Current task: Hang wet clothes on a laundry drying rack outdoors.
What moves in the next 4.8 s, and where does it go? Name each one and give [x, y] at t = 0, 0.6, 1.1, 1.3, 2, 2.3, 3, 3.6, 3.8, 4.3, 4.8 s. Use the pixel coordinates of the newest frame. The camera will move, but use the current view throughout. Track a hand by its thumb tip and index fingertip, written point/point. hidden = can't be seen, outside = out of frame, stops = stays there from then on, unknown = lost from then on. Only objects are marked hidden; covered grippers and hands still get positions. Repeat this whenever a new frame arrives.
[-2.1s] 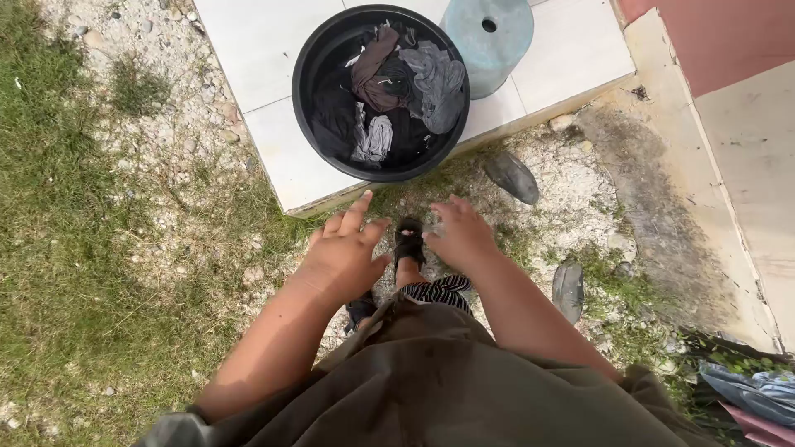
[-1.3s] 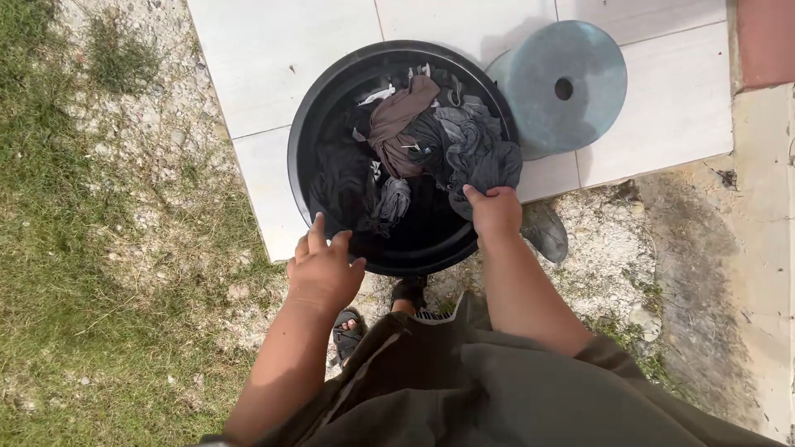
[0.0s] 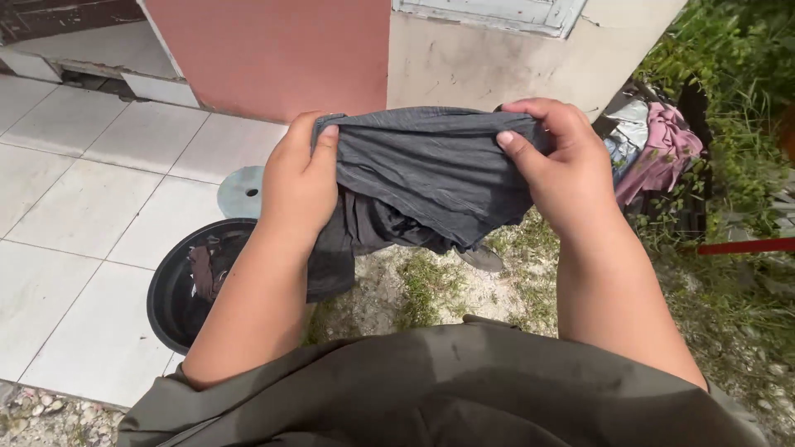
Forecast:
gray T-shirt: [416, 180] outside hidden hidden hidden hidden hidden hidden outside outside outside
left hand: [332, 128]/[329, 116] outside unknown
right hand: [503, 140]/[512, 111] outside unknown

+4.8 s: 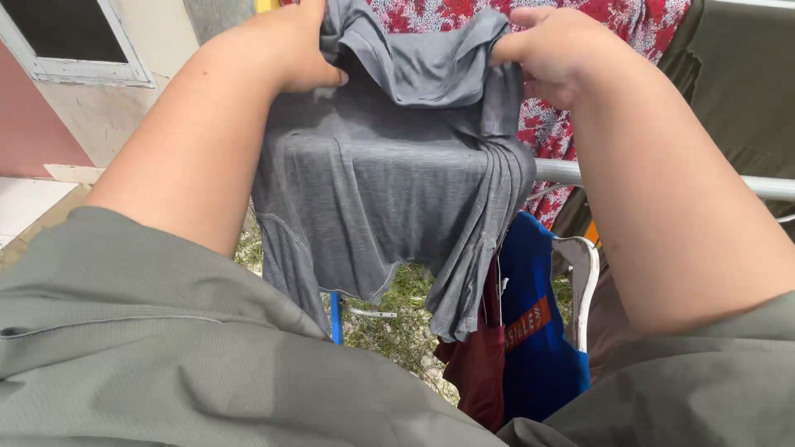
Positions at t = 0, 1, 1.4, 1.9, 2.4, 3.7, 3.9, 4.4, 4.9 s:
gray T-shirt: [391, 174] [328, 206] [305, 221] [323, 192] [293, 215] [366, 232] stops
blue shirt on a white hanger: [540, 323] [540, 323] [540, 323] [540, 323] [540, 323] [605, 398] [615, 416] [655, 441] [647, 360]
left hand: [350, 51]/[329, 20] [239, 135]/[241, 135] [162, 28]/[162, 39] [200, 114]/[194, 89] [417, 170]/[430, 146] [602, 259]/[610, 233] [679, 258]/[653, 195] [751, 290]/[718, 225] [623, 291]/[635, 270]
right hand: [487, 12]/[477, 6] [263, 135]/[251, 110] [213, 22]/[223, 12] [392, 128]/[406, 104] [484, 169]/[503, 179] [644, 254]/[656, 257] [656, 283]/[671, 289] [755, 314]/[762, 312] [731, 270]/[739, 276]

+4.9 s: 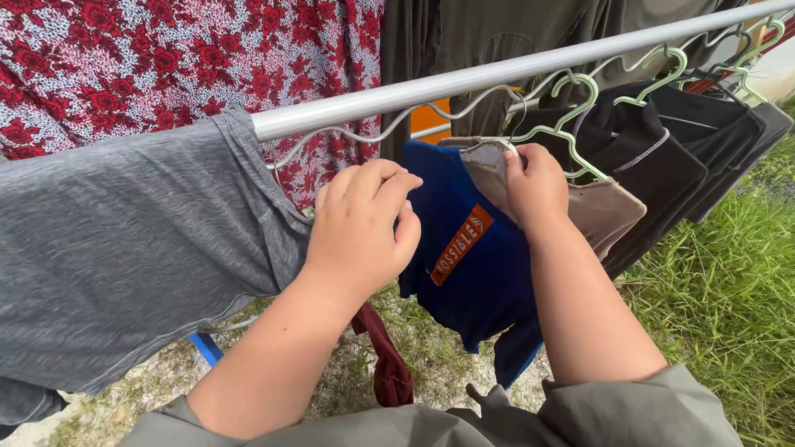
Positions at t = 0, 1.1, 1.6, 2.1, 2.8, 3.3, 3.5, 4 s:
gray T-shirt: [130, 248] [130, 248] [139, 242] [139, 239] [5, 272] [10, 269] [24, 257] [57, 247]
blue shirt on a white hanger: [470, 255] [535, 234] [535, 234] [535, 234] [535, 234] [535, 234] hidden hidden
maroon shirt on a wire hanger: [385, 360] [374, 331] [431, 298] [434, 257] [332, 365] stops
left hand: [411, 210]/[413, 187] [284, 277]/[291, 281] [390, 251]/[392, 254] [387, 261]/[392, 258] [178, 165]/[162, 126] [233, 146]/[208, 106] [240, 145]/[205, 93] [271, 147]/[237, 97]
right hand: [509, 149]/[518, 151] [325, 223]/[322, 206] [465, 188]/[456, 192] [440, 171]/[440, 171] [238, 124]/[252, 117] [254, 60]/[283, 74] [270, 28]/[265, 57] [292, 53]/[298, 39]

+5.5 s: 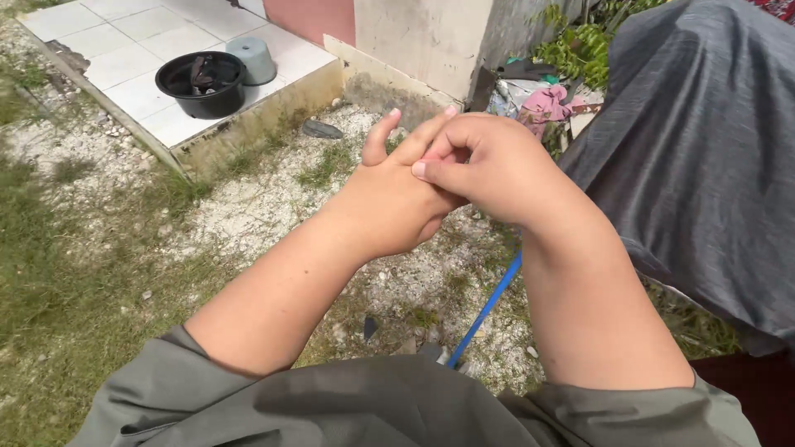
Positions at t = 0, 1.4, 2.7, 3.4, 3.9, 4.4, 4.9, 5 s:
black garment: hidden [178, 94] [178, 94] [182, 7] outside outside outside outside
left hand: [434, 217]/[460, 201] [188, 81]/[201, 67] [149, 62]/[148, 56] [137, 52]/[139, 48] outside outside outside outside
right hand: [420, 170]/[434, 171] [263, 66]/[275, 72] [172, 106]/[187, 101] [192, 1]/outside outside outside outside outside

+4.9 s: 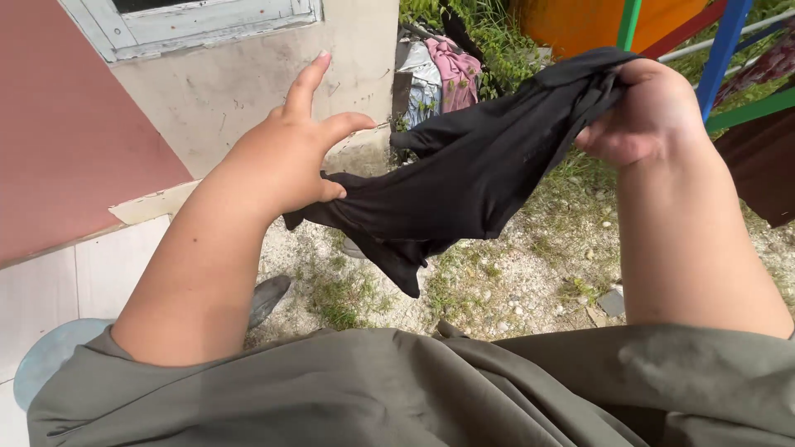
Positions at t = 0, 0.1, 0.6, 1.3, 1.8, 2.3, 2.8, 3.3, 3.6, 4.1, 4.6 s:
black garment: [466, 174] [490, 149] [624, 115] outside outside outside outside outside outside outside outside
left hand: [337, 205]/[367, 127] [367, 150]/[387, 126] [588, 113]/[586, 96] outside outside outside outside outside outside outside outside
right hand: [615, 62]/[589, 62] [678, 43]/[645, 31] [717, 1]/[688, 1] outside outside outside outside outside outside outside outside

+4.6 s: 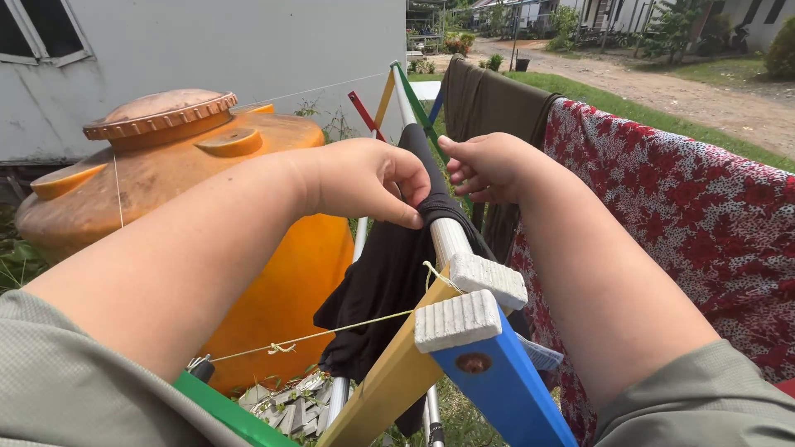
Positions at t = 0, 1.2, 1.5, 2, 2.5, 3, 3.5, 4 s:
black garment: [391, 255] [441, 213] [434, 243] [459, 255] [425, 260] [437, 228] [465, 324] hidden
left hand: [413, 232]/[413, 216] [408, 307]/[415, 284] [429, 276]/[405, 267] [452, 107]/[445, 125] [413, 134]/[411, 128] [418, 115]/[396, 99] [450, 193]/[448, 228] unknown
right hand: [442, 142]/[453, 171] [449, 150]/[454, 159] [420, 124]/[430, 144] [443, 129]/[455, 122] [427, 147]/[433, 170] [456, 125]/[464, 141] [448, 201]/[454, 221] unknown

